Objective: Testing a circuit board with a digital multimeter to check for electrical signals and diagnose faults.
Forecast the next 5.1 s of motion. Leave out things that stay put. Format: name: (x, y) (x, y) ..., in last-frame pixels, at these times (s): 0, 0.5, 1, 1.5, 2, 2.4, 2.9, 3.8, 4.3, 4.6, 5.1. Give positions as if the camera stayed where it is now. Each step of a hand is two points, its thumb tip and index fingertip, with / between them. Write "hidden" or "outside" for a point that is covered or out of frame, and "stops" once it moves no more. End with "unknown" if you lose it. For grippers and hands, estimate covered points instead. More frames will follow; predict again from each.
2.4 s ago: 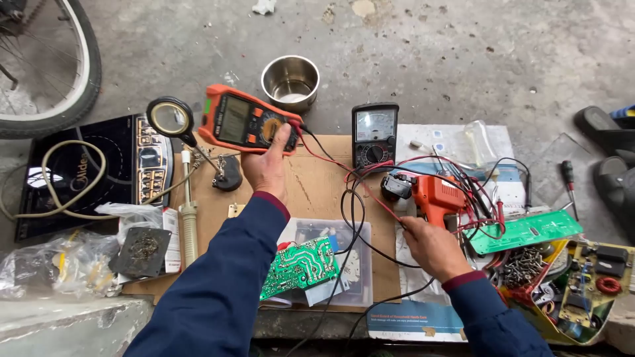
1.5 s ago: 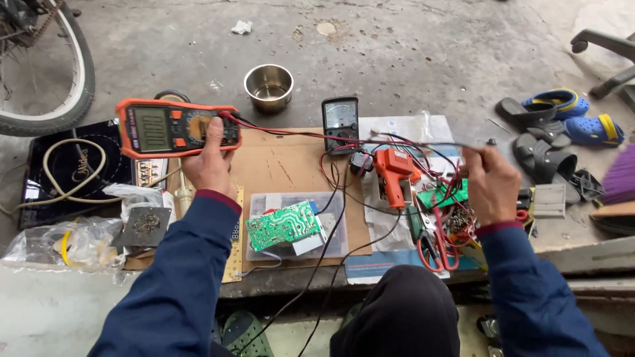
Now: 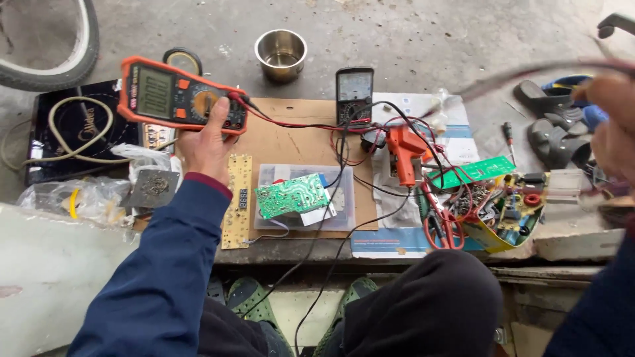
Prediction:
orange digital multimeter: (183, 97) (178, 79) (69, 85) (125, 117) (191, 143) (209, 152) (232, 140) (234, 145) (239, 154) (237, 156) (234, 184)
red test probe with lead: (516, 75) (368, 217) (336, 252) (279, 301) (287, 321) stops
black test probe with lead: (526, 69) (347, 197) (260, 247) (221, 224) (211, 252) stops
left hand: (221, 105)/(209, 102) (225, 91)/(214, 85) (170, 124)/(137, 100) (175, 152)/(153, 130) (216, 178)/(205, 148) (227, 185)/(222, 158) (220, 186)/(182, 152) (235, 169)/(227, 184) (242, 179)/(229, 181) (241, 183)/(233, 179) (237, 202)/(237, 205)
right hand: (595, 112)/(569, 113) (398, 250)/(405, 263) (284, 304)/(298, 285) (208, 238)/(215, 215) (226, 183)/(224, 157) (231, 192)/(233, 163) (247, 186)/(251, 162) (237, 199)/(256, 172) (248, 201)/(262, 172) (256, 201)/(263, 172) (267, 212)/(266, 180)

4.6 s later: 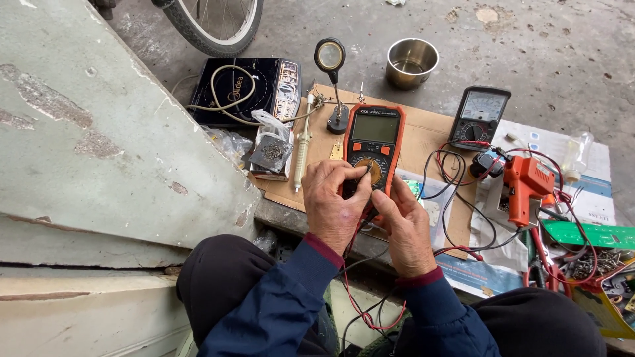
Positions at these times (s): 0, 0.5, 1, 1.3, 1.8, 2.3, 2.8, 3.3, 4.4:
orange digital multimeter: (372, 151) (365, 175) (371, 174) (415, 142) (479, 130) (555, 115) outside (454, 60) (286, 100)
red test probe with lead: (372, 321) (372, 321) (372, 321) (372, 321) (399, 236) (395, 239) (240, 174) (250, 101) (275, 173)
black test probe with lead: (356, 224) (356, 224) (356, 224) (379, 218) (401, 212) (389, 164) (246, 182) (260, 98) hidden
left hand: (370, 175)/(367, 170) (367, 191)/(369, 193) (372, 190)/(379, 184) (411, 249)/(380, 193) (347, 248)/(350, 236) (351, 231)/(361, 214) (195, 61)/(261, 80) (266, 100)/(244, 107) (288, 77)/(286, 85)
right hand: (378, 196)/(386, 172) (383, 209)/(385, 180) (387, 206)/(384, 180) (435, 178)/(414, 156) unknown

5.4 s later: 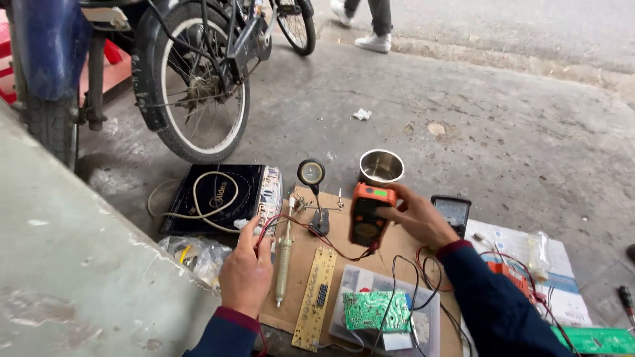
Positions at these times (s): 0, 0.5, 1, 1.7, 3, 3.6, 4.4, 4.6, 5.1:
orange digital multimeter: (371, 215) (382, 211) (386, 216) (374, 231) stops
red test probe with lead: (268, 226) (285, 234) (289, 234) (277, 264) (268, 331) (299, 328) (287, 327) (288, 327) (306, 329)
black test probe with lead: hidden hidden hidden hidden (262, 323) (276, 302) (303, 341) (303, 343) (319, 330)
left hand: (267, 242)/(258, 219) (280, 244)/(281, 236) (286, 247)/(287, 238) (292, 263)/(283, 211) (234, 257)/(249, 239) (251, 291)/(266, 276) (296, 340)/(304, 322) (297, 340)/(304, 323) (298, 336)/(306, 318)
right hand: (382, 214)/(382, 189) (393, 205)/(389, 191) (394, 208)/(394, 196) (303, 255)/(289, 239) (266, 352)/(255, 333) (299, 346)/(294, 346) outside/(305, 354) outside (330, 346)/(328, 334)

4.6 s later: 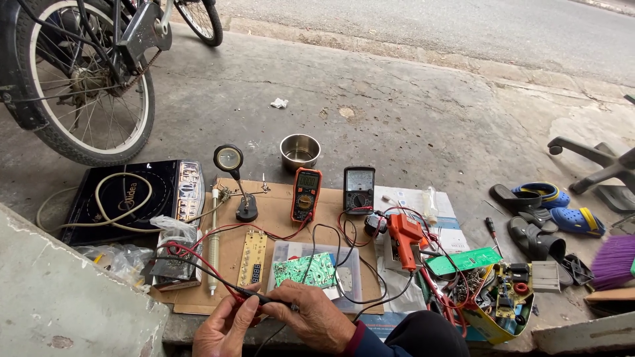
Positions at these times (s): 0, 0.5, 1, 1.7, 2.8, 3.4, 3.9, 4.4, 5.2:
red test probe with lead: (243, 296) (261, 293) (219, 309) (184, 316) (189, 319) (221, 322) (223, 318) (245, 322) (233, 305)
black test probe with lead: (260, 297) (274, 281) (323, 275) (357, 258) (296, 319) (236, 329) (244, 323) (257, 330) (262, 295)
black power cord: (310, 263) (310, 263) (310, 263) (310, 263) (310, 263) (310, 278) (353, 304) (347, 312) (356, 302)
left hand: (253, 304)/(258, 290) (254, 299)/(259, 284) (186, 307)/(206, 294) (160, 316)/(166, 295) (191, 319)/(200, 297) (210, 307)/(229, 310) (217, 303)/(233, 299) (240, 306)/(255, 303) (252, 295)/(253, 285)
right hand: (266, 309)/(263, 312) (285, 291)/(282, 283) (323, 292)/(321, 278) (347, 279)/(352, 267) (288, 327)/(293, 331) (308, 289)/(313, 306) (334, 338)/(319, 345) outside (325, 317)/(335, 325)

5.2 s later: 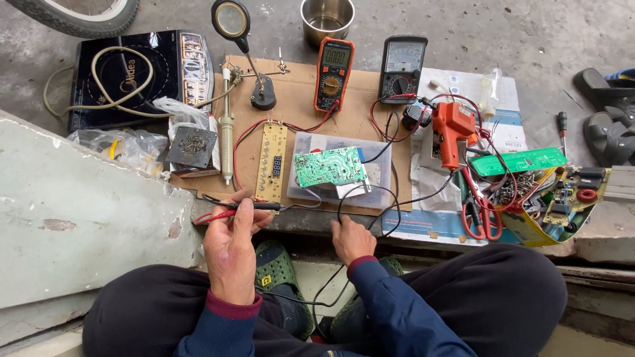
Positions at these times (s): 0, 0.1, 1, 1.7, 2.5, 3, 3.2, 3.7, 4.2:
red test probe with lead: (226, 214) (228, 214) (262, 231) (239, 161) (268, 174) (272, 169) (274, 167) stops
black test probe with lead: (258, 205) (263, 205) (300, 242) (371, 205) (354, 197) (348, 209) (348, 210) (352, 207) (355, 210)
black power cord: (367, 210) (381, 213) (389, 209) stops
left hand: (246, 206)/(248, 194) (249, 204)/(255, 194) (292, 226)/(295, 224) (245, 164)/(234, 147) (274, 174)/(270, 171) (280, 168)/(277, 166) (281, 166)/(278, 163) (283, 165)/(280, 161) (285, 160)/(282, 158)
right hand: (335, 223)/(345, 230) (348, 225)/(354, 239) (292, 255)/(291, 226) (361, 209)/(364, 200) (347, 202)/(349, 194) (342, 210)/(342, 203) (342, 211)/(342, 204) (344, 208)/(345, 201) (348, 207)/(347, 201)

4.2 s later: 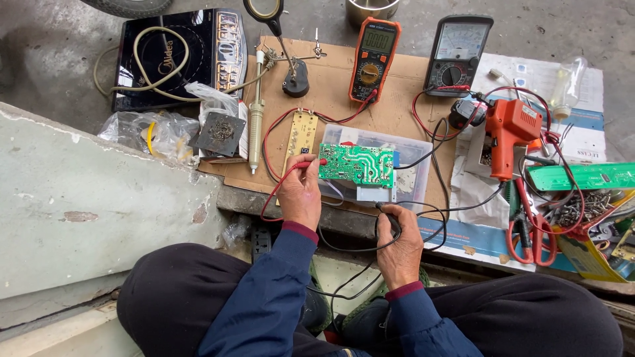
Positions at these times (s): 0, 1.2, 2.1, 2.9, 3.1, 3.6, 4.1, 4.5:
red test probe with lead: (310, 164) (339, 181) (341, 182) (340, 184) (341, 184) (339, 185) (343, 182) (343, 180)
black test probe with lead: (391, 220) (391, 200) (389, 201) (391, 201) (391, 201) (394, 202) (393, 201) (390, 198)
left hand: (318, 159)/(315, 157) (354, 180)/(353, 175) (357, 181)/(356, 177) (358, 185)/(357, 179) (358, 186)/(358, 181) (358, 187)/(358, 181) (361, 182)/(360, 179) (360, 180)/(359, 177)
right hand: (383, 216)/(383, 209) (387, 200)/(390, 193) (386, 201)/(387, 195) (385, 206)/(387, 197) (386, 206)/(388, 197) (389, 206)/(390, 198) (387, 200)/(389, 194) (386, 199)/(388, 193)

